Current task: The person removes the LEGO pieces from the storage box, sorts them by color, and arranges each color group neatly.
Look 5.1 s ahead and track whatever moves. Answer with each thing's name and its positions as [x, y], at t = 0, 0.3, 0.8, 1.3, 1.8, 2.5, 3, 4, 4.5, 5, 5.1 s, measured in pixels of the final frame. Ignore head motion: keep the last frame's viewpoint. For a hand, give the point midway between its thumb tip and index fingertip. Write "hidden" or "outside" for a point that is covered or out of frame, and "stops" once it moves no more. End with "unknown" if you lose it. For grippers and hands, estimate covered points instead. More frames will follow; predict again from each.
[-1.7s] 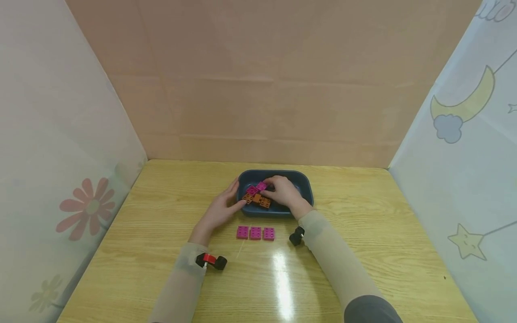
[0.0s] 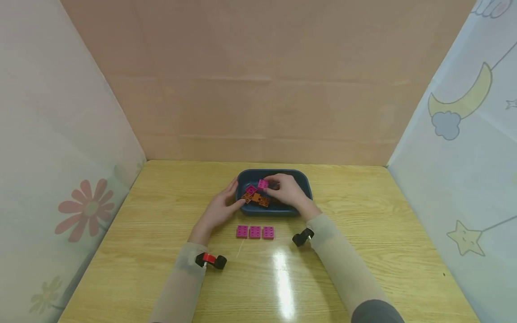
pink LEGO brick: [263, 184] [266, 187] [270, 189] [277, 195] [280, 197] [282, 206] [283, 212] [279, 219] [281, 229] stops
right hand: [267, 186] [270, 189] [275, 192] [281, 197] [287, 199] [288, 208] [289, 214] [286, 223] [287, 232] stops

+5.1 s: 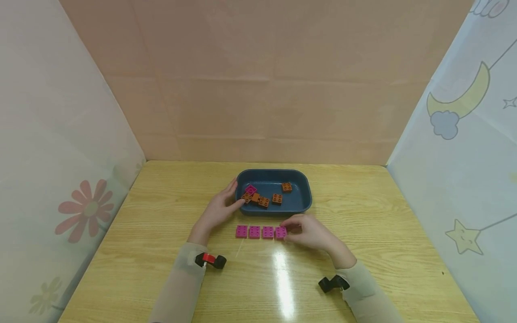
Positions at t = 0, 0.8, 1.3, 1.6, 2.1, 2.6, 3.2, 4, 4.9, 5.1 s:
right hand: [287, 236] [286, 236] [286, 236] [286, 236] [287, 235] [288, 226] [271, 199] [256, 188] stops

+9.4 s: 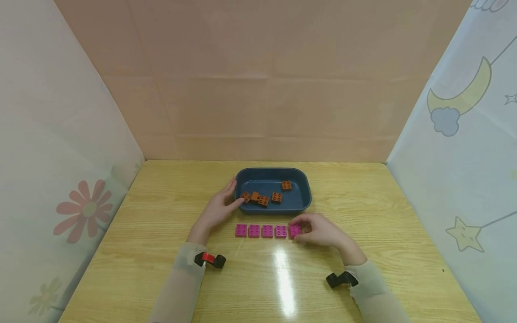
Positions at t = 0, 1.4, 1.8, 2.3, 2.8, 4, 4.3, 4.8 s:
right hand: [296, 236] [295, 236] [298, 231] [300, 219] [284, 194] [279, 199] [279, 199] [279, 195]

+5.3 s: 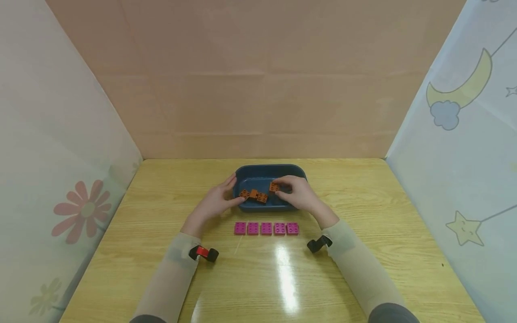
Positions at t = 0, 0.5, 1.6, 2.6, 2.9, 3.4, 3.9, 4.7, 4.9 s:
orange LEGO brick: [275, 188] [268, 195] [257, 218] [243, 239] [242, 242] [240, 243] stops
right hand: [277, 189] [271, 198] [260, 221] [246, 243] [245, 245] [243, 248] stops

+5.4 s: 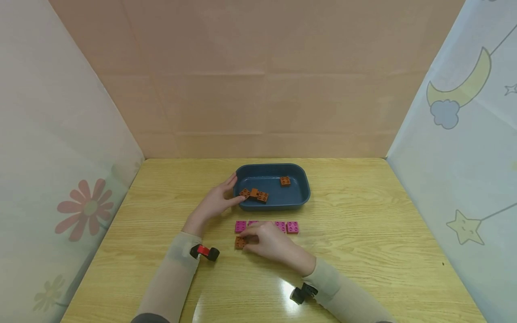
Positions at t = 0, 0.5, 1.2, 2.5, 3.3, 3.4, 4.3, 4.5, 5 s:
orange LEGO brick: [285, 181] [285, 181] [285, 181] [285, 182] [284, 183] [283, 183] [279, 182] [278, 184] [277, 192]
right hand: [243, 245] [255, 229] [283, 191] [288, 183] [288, 184] [288, 185] [281, 183] [280, 186] [280, 195]

